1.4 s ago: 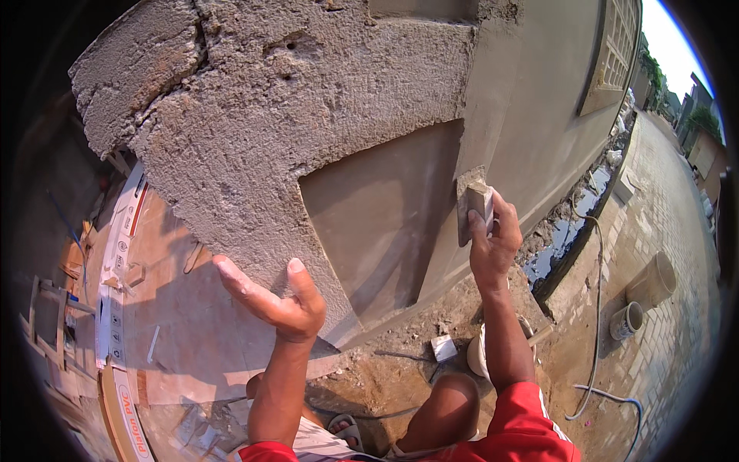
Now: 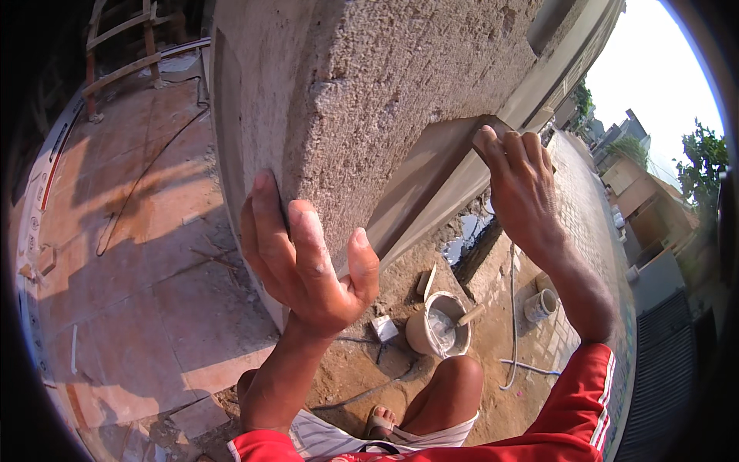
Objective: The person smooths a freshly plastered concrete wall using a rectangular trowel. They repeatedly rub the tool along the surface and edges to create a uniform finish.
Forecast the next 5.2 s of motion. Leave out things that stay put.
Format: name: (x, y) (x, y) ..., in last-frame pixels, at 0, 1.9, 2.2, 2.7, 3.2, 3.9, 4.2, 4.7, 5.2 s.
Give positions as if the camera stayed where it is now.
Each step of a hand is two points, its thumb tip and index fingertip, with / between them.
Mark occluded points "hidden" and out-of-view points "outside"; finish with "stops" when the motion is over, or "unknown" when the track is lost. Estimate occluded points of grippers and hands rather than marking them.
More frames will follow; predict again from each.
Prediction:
small rectangular trowel with wooden handle: (497, 132) (494, 129) (456, 183) (487, 158) (502, 146) (478, 143) (473, 171) (484, 208) (494, 142)
left hand: (350, 233)/(296, 190) (340, 233)/(281, 197) (330, 233)/(259, 201) (310, 237)/(273, 249) (304, 241)/(262, 240) (315, 233)/(250, 222) (308, 225)/(233, 213) (312, 231)/(248, 217) (320, 235)/(255, 215)
right hand: (496, 168)/(485, 134) (493, 167)/(485, 134) (469, 208)/(460, 178) (478, 170)/(501, 162) (501, 150)/(520, 148) (475, 156)/(503, 137) (467, 180)/(492, 162) (485, 222)/(503, 199) (495, 175)/(487, 142)

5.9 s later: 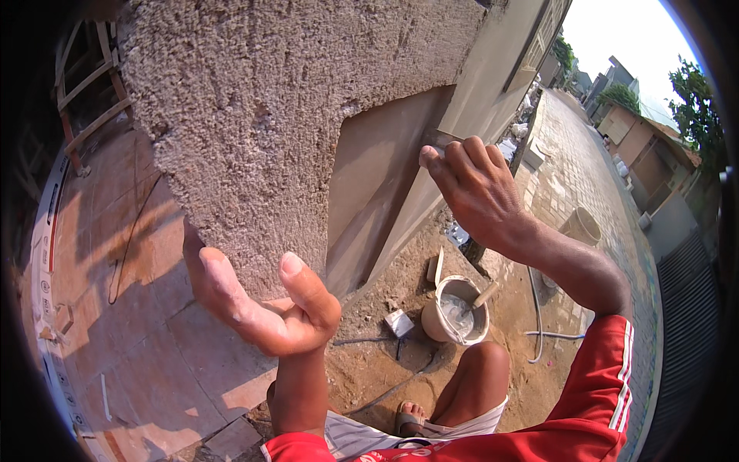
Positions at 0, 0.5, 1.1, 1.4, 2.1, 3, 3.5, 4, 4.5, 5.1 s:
small rectangular trowel with wooden handle: (439, 148) (436, 175) (459, 109) (494, 72) (463, 101) (466, 89) (506, 121) (513, 234) (495, 275) (477, 299)
left hand: (276, 261)/(201, 252) (263, 267)/(198, 287) (263, 275)/(194, 289) (261, 275)/(194, 289) (249, 274)/(170, 285) (261, 275)/(178, 281) (261, 270)/(182, 279) (248, 255)/(167, 255) (238, 258)/(155, 255) (219, 252)/(125, 258)
right hand: (452, 179)/(434, 148) (453, 199)/(446, 169) (460, 116)/(479, 93) (493, 76)/(508, 61) (459, 106)/(485, 87) (465, 93)/(489, 73) (514, 119)/(516, 106) (538, 251)/(521, 221) (505, 280)/(492, 279) (486, 299)/(480, 294)

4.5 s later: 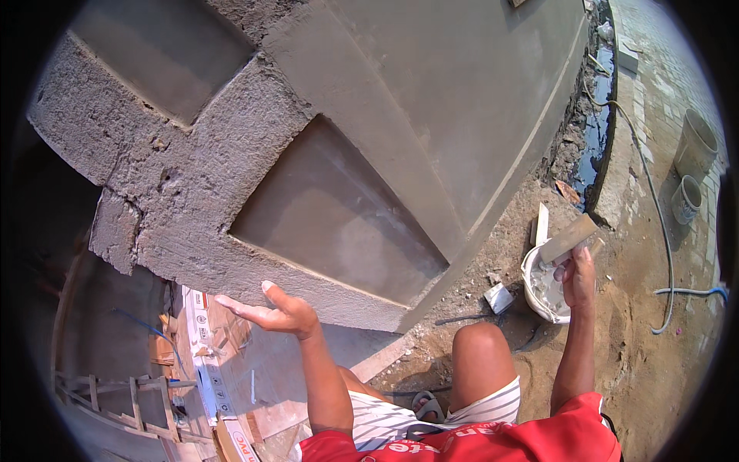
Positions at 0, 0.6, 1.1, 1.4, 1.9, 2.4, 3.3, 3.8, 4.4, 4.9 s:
small rectangular trowel with wooden handle: (568, 239) (572, 264) (543, 284) (539, 287) (537, 289) (553, 267) (388, 112) (412, 125) (352, 124) (349, 160)
left hand: (265, 286)/(218, 296) (253, 286)/(207, 300) (234, 283)/(186, 300) (232, 283)/(185, 299) (233, 282)/(187, 300) (251, 289)/(203, 305) (284, 292)/(234, 307) (289, 290)/(234, 310) (290, 291)/(237, 308) (297, 287)/(240, 297)
right hand: (579, 244)/(567, 243) (581, 263)/(577, 256) (551, 282)/(546, 283) (550, 284)/(543, 284) (547, 285)/(540, 285) (561, 264)/(549, 256) (413, 111)/(386, 105) (437, 130)/(410, 119) (399, 150)/(350, 131) (387, 186)/(344, 164)

